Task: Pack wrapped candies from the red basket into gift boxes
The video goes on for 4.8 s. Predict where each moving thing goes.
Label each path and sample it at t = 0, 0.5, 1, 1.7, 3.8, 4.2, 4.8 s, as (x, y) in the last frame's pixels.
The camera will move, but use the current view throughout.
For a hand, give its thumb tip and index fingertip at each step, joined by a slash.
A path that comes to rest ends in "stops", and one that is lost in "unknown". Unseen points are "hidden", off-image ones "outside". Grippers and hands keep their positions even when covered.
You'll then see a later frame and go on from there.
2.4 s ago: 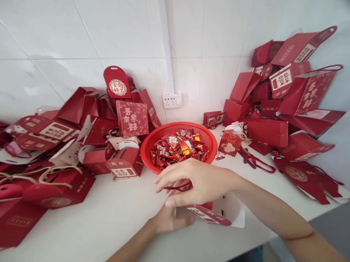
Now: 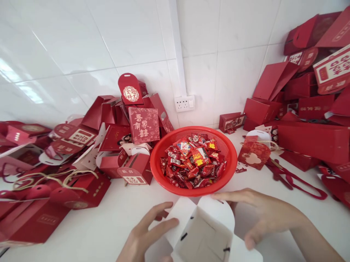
red gift box with white interior: (205, 234) (204, 245) stops
handful of red wrapped candies: hidden hidden (204, 148) (220, 139) (203, 152) (207, 146) (208, 159)
right hand: (249, 258)/(210, 198) (213, 158)/(208, 155) (206, 151)/(198, 144) (215, 132)/(219, 131) (196, 155)/(196, 147) (200, 145)/(204, 146) (210, 165)/(206, 164)

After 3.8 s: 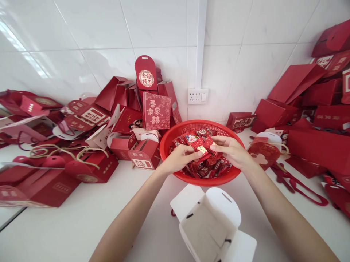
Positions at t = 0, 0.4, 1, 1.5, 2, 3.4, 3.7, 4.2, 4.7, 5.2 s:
handful of red wrapped candies: (214, 145) (220, 140) (215, 153) (218, 149) (224, 139) (215, 142) (214, 144) (212, 147) (226, 142) (231, 141)
red candy with round white label: hidden hidden hidden hidden (212, 151) (205, 147) (205, 150) (203, 153) (224, 138) (230, 136)
left hand: (206, 153)/(197, 163) (201, 143)/(196, 155) (205, 166)/(206, 170) (206, 155)/(206, 157) (199, 143)/(198, 142) (205, 153)/(201, 159) (206, 155)/(202, 159) (203, 149)/(199, 154) (206, 162)/(205, 162) (211, 169)/(214, 171)
right hand: (209, 147)/(207, 140) (213, 138)/(215, 140) (217, 159)/(213, 157) (208, 149)/(210, 146) (213, 143)/(216, 139) (206, 146)/(209, 145) (205, 147)/(208, 145) (203, 153)/(201, 147) (220, 134)/(223, 132) (226, 128)/(228, 130)

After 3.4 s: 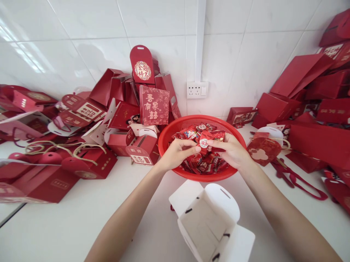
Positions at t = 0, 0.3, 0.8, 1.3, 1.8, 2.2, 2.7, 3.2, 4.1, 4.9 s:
handful of red wrapped candies: (214, 138) (214, 140) (212, 143) (226, 137) (232, 136) (234, 135) stops
red candy with round white label: (204, 143) (204, 145) (203, 149) (224, 133) (231, 132) (234, 131) (236, 131) (236, 131) (233, 137) (236, 135)
left hand: (204, 149)/(200, 155) (205, 151)/(201, 155) (202, 145)/(198, 150) (205, 158)/(205, 157) (210, 165)/(213, 166) (212, 156)/(219, 155) (210, 154)/(217, 149) (210, 152)/(212, 152) (223, 131)/(218, 123) (205, 149)/(214, 151)
right hand: (205, 142)/(208, 141) (204, 143)/(207, 140) (202, 149)/(200, 142) (219, 129)/(223, 127) (226, 123)/(228, 125) (233, 116)/(233, 125) (234, 117)/(236, 124) (232, 118)/(235, 124) (232, 119)/(230, 123) (238, 116)/(233, 124)

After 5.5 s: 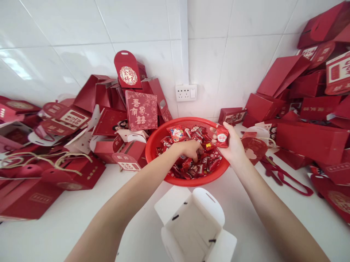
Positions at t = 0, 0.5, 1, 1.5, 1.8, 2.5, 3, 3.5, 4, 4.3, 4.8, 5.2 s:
flat red candy packet with white calligraphy label: hidden hidden hidden hidden hidden hidden hidden (197, 131) (203, 128) stops
left hand: (196, 163)/(202, 156) (214, 139)/(208, 128) (210, 146)/(208, 140) (193, 175)/(204, 171) (198, 168)/(198, 163) (203, 133)/(196, 140) (205, 128)/(191, 137) (204, 119)/(199, 130) (204, 134)/(203, 128) (206, 129)/(204, 125) (204, 131)/(204, 122) (206, 130)/(204, 122)
right hand: (220, 120)/(220, 127) (212, 126)/(213, 128) (215, 126)/(219, 127) (212, 128)/(217, 128) (211, 128)/(218, 128) (212, 127)/(217, 127) (212, 127)/(217, 127) (210, 129)/(213, 128) stops

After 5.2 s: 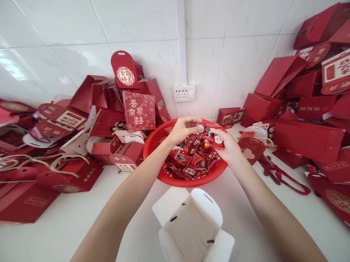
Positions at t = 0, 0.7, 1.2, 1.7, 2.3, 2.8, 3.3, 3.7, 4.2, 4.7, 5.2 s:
handful of red wrapped candies: (214, 135) (215, 137) (213, 137) (215, 136) (216, 136) (216, 134) (209, 138) (209, 153) (211, 156) (212, 148) (212, 145)
flat red candy packet with white calligraphy label: (200, 129) (197, 130) (198, 130) (200, 134) (202, 133) (203, 129) (191, 140) (178, 157) (175, 164) (180, 157) (183, 155)
red candy with round white label: (218, 139) (217, 140) (213, 143) (216, 143) (217, 143) (217, 143) hidden hidden hidden (217, 167) (219, 165)
left hand: (204, 130)/(203, 123) (201, 125)/(198, 117) (202, 126)/(200, 116) (204, 129)/(203, 126) (203, 131)/(200, 128) (203, 125)/(200, 123) (190, 142)/(188, 135) (180, 158)/(179, 149) (178, 162)/(178, 153) (178, 157)/(182, 142) (181, 164)/(182, 141)
right hand: (208, 129)/(210, 126) (205, 132)/(208, 128) (200, 137)/(204, 130) (205, 135)/(209, 129) (207, 135)/(210, 128) (205, 133)/(207, 127) (199, 144)/(199, 134) (198, 156)/(194, 148) (198, 159)/(194, 150) (195, 156)/(198, 141) (197, 153)/(199, 138)

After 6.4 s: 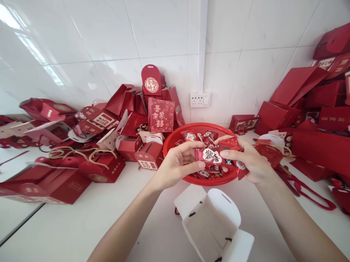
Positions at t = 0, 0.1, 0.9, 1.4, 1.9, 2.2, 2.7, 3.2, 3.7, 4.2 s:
red gift box with white interior: (212, 226) (212, 226) (213, 232) (196, 261) (194, 228) stops
handful of red wrapped candies: (232, 150) (233, 151) (215, 187) (222, 184) (217, 172) (212, 179) (210, 182) (219, 171) (222, 172) (230, 162)
flat red candy packet with white calligraphy label: (210, 155) (211, 158) (185, 235) stops
small dark red wrapped candy: hidden hidden hidden hidden hidden hidden (195, 183) (195, 234) (198, 227) (198, 227)
red candy with round white label: (241, 166) (243, 168) hidden hidden hidden hidden hidden hidden (220, 185) (205, 182)
left hand: (207, 167)/(206, 148) (208, 169)/(208, 151) (178, 197)/(182, 200) (182, 198)/(181, 209) (177, 184)/(180, 190) (182, 183)/(187, 186) (197, 193)/(191, 201) (197, 218)/(177, 229) (218, 205)/(207, 209) (201, 190)/(196, 197)
right hand: (218, 153)/(216, 144) (220, 154)/(218, 145) (213, 200)/(203, 197) (215, 197)/(205, 188) (204, 186)/(201, 172) (197, 189)/(198, 177) (196, 183)/(197, 179) (203, 174)/(205, 172) (210, 158)/(207, 165) (212, 165)/(214, 159)

